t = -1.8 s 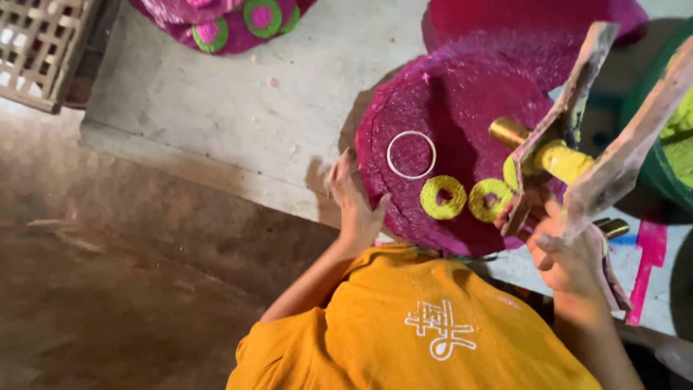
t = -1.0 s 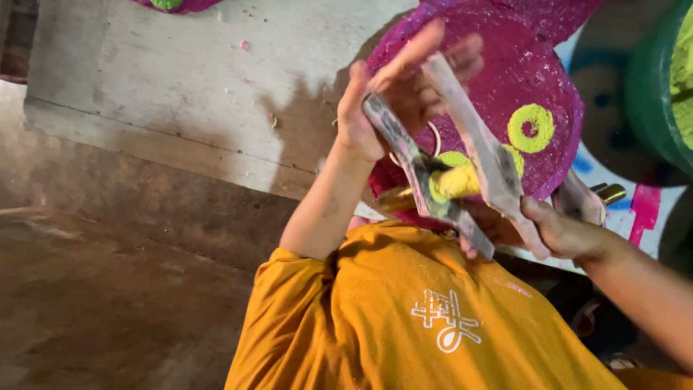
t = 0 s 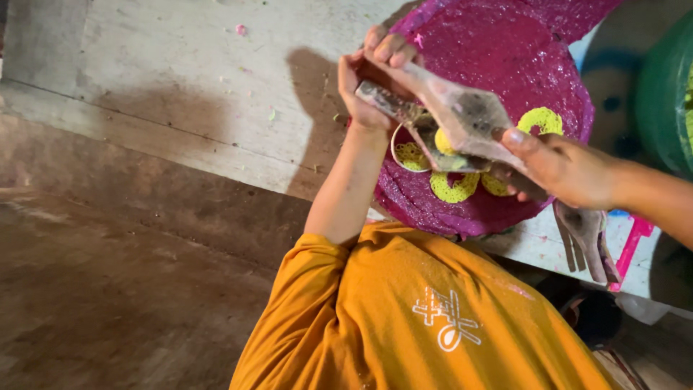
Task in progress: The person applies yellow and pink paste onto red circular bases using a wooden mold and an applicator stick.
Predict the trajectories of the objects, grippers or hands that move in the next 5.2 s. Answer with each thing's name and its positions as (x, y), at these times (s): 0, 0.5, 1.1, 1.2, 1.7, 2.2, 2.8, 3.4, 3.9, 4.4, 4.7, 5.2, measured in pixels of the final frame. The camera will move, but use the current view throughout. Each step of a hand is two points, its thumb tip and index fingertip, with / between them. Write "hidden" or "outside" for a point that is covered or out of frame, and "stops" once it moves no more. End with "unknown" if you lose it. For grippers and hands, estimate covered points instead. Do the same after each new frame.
wooden press with brass nozzle and yellow paste: (463, 130) (447, 124) (599, 125) (605, 131) (576, 127) (476, 78) (465, 63) (503, 78) (646, 126) (648, 159) (554, 136) (512, 97)
white plastic ring mold: (415, 147) (415, 147) (422, 144) (423, 143) (423, 89) (418, 101) (418, 101) (418, 101) (438, 89) (484, 120) stops
left hand: (351, 48)/(370, 50) (317, 32)/(354, 42) (419, 178)/(423, 95) (418, 177)/(424, 96) (430, 114)/(420, 28) outside outside (406, 47)/(427, 12) (427, 123)/(441, 33) (462, 144)/(499, 75) (534, 43)/(553, 25) (450, 4)/(450, 35)
right hand: (514, 130)/(501, 176) (487, 138)/(491, 180) outside/(567, 166) outside/(570, 174) (662, 178)/(554, 160) (526, 82)/(525, 122) (498, 74)/(515, 117) (559, 92)/(539, 136) outside/(596, 192) (691, 221)/(598, 200) (605, 158)/(552, 194) (547, 109)/(555, 158)

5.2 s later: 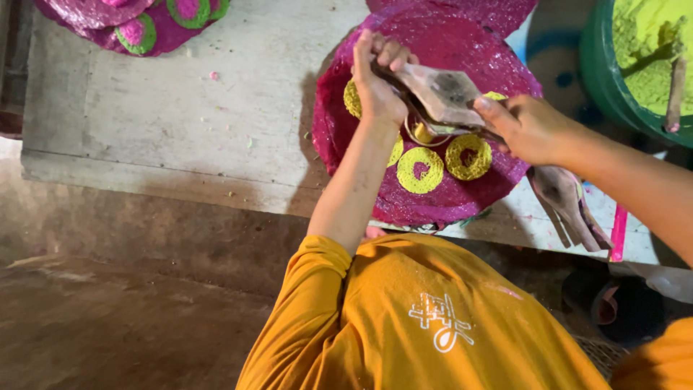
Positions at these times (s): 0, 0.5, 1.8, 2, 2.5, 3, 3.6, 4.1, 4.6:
wooden press with brass nozzle and yellow paste: (444, 97) (444, 84) (634, 176) (574, 186) (612, 349) (586, 226) outside outside outside
white plastic ring mold: (429, 121) (429, 121) (456, 77) (464, 66) stops
wooden applicator stick with yellow paste: (677, 89) (677, 89) (677, 89) (677, 89) (677, 89) (677, 89) (678, 47) outside (608, 73)
left hand: (367, 33)/(375, 57) (370, 18)/(378, 42) (463, 109)/(447, 27) (531, 209)/(550, 171) (582, 321)/(614, 304) (482, 215)/(502, 193) (565, 41)/(558, 37) (581, 3)/(576, 1) (573, 6)/(568, 2)
right hand: (477, 102)/(505, 144) (474, 95)/(490, 119) (650, 231)/(584, 221) (601, 250)/(597, 229) outside outside (659, 69)/(688, 48) outside (627, 94)/(608, 80)

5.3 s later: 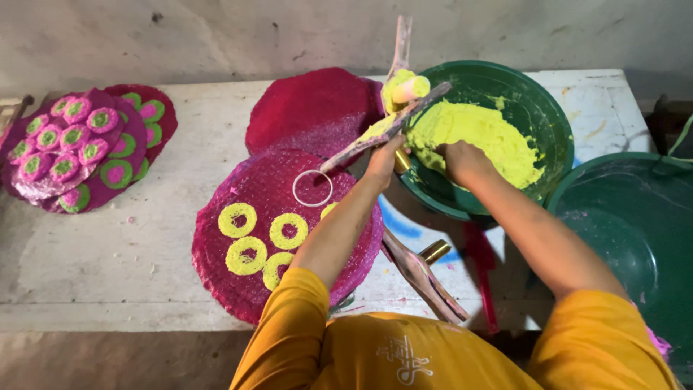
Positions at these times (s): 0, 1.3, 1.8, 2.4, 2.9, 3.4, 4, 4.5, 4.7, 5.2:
wooden press with brass nozzle and yellow paste: (395, 112) (243, 224) (184, 218) (173, 208) (110, 181) (164, 169) (186, 187) (170, 150) (193, 144) (140, 154)
wooden applicator stick with yellow paste: (439, 157) (233, 236) (165, 231) (151, 213) (143, 176) (224, 181) (249, 130) (252, 162) (247, 173) (415, 124)
left hand: (402, 138)/(405, 137) (251, 238)/(235, 202) (194, 249)/(167, 196) (183, 227)/(153, 178) (130, 185)/(100, 157) (178, 185)/(146, 159) (173, 228)/(183, 206) (190, 196)/(191, 175) (217, 190)/(216, 176) (171, 188)/(173, 174)
right hand: (450, 163)/(436, 156) (271, 245)/(259, 231) (198, 247)/(189, 230) (177, 216)/(174, 201) (190, 195)/(178, 173) (239, 205)/(242, 188) (284, 145)/(284, 130) (269, 187)/(272, 169) (253, 192)/(254, 174) (427, 145)/(437, 137)

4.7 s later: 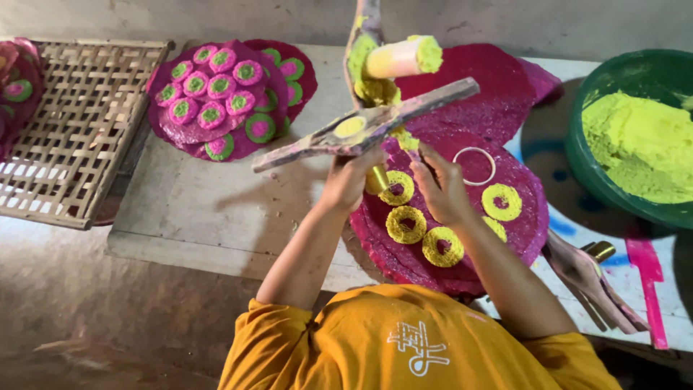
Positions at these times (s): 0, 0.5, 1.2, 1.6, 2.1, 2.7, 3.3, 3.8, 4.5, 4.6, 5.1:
wooden press with brass nozzle and yellow paste: (366, 106) (309, 110) (411, 268) (405, 277) (521, 271) (522, 251) (492, 236) (492, 235) (407, 184) (393, 184) (402, 178)
white plastic ring mold: (473, 166) (473, 166) (473, 166) (473, 166) (473, 166) (410, 173) (383, 193) (385, 203) stops
round magenta mesh base with yellow paste rings: (448, 208) (448, 208) (448, 208) (448, 208) (436, 211) (433, 215) (412, 203) stops
wooden applicator stick with yellow paste: (407, 143) (597, 110) (601, 174) (601, 174) (601, 174) (601, 174) (601, 174) (601, 174) (601, 174) hidden hidden
left hand: (383, 157)/(379, 143) (333, 149)/(333, 136) (397, 295)/(406, 263) (400, 301)/(410, 285) (387, 145)/(377, 130) (357, 233)/(348, 220) (389, 223)/(373, 166) (398, 221)/(378, 164) (321, 137)/(336, 139) (314, 139)/(328, 142) (328, 138)/(337, 141)
right hand: (416, 164)/(412, 145) (606, 135)/(619, 128) (457, 280)/(468, 236) (415, 304)/(421, 229) (492, 333)/(496, 293) (490, 301)/(493, 278) (458, 289)/(468, 248) (474, 288)/(469, 260) (440, 188)/(458, 221) (426, 190)/(447, 226) (421, 185)/(448, 212)

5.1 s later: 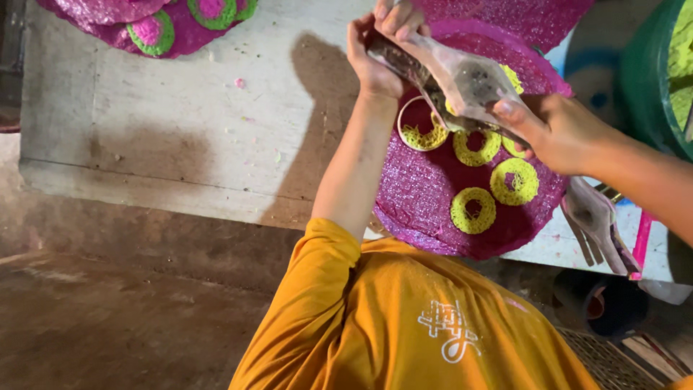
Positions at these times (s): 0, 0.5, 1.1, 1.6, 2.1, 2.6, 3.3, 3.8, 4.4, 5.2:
wooden press with brass nozzle and yellow paste: (471, 92) (465, 109) (628, 106) (637, 128) (636, 140) (640, 147) (508, 173) (480, 155) (482, 139) (634, 214)
white plastic ring mold: (423, 124) (423, 124) (433, 121) (438, 114) (432, 113) (441, 117) (448, 165) stops
left hand: (367, 14)/(381, 22) (373, 24)/(388, 28) (437, 152)/(417, 75) (440, 150)/(437, 83) (437, 158)/(449, 130) (447, 148)/(423, 74) (439, 75)/(470, 79) (395, 60)/(413, 86) (392, 51)/(409, 80) (451, 203)/(439, 138)
right hand: (501, 107)/(514, 140) (507, 119)/(517, 157) (672, 160)/(592, 171) (675, 184)/(592, 185) (690, 209)/(586, 195) outside/(591, 196) (596, 192)/(536, 203) (519, 174)/(518, 209) (509, 164)/(518, 181) (663, 278)/(594, 257)

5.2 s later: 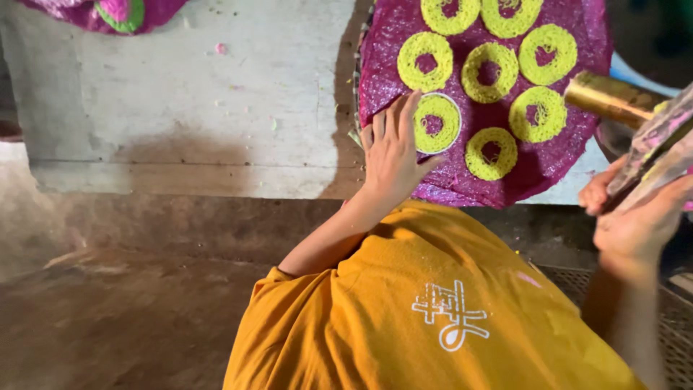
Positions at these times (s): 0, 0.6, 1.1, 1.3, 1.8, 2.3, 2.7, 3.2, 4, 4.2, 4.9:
wooden press with brass nozzle and yellow paste: (655, 135) outside outside outside outside stops
white plastic ring mold: (433, 124) (348, 117) (326, 170) (335, 182) (335, 182) (335, 182) (335, 182) (335, 182) (335, 182) hidden hidden
wooden press with brass nozzle and pink paste: (634, 139) (634, 139) (634, 139) (634, 139) (634, 139) outside (566, 309) (470, 312) (532, 126) (569, 117) outside
left hand: (442, 161)/(414, 92) (373, 144)/(311, 109) (345, 181)/(293, 168) (341, 178)/(291, 172) (394, 128)/(362, 101) (556, 239)/(567, 190) (519, 327)/(550, 279) (469, 298)/(475, 267) (503, 183)/(522, 167) (535, 173)/(542, 163) (691, 161)/outside
right hand: outside/(615, 192) outside/(692, 178) outside outside (652, 179)/outside outside/(692, 197) (648, 302)/(611, 246) (617, 211)/(581, 183) outside outside outside

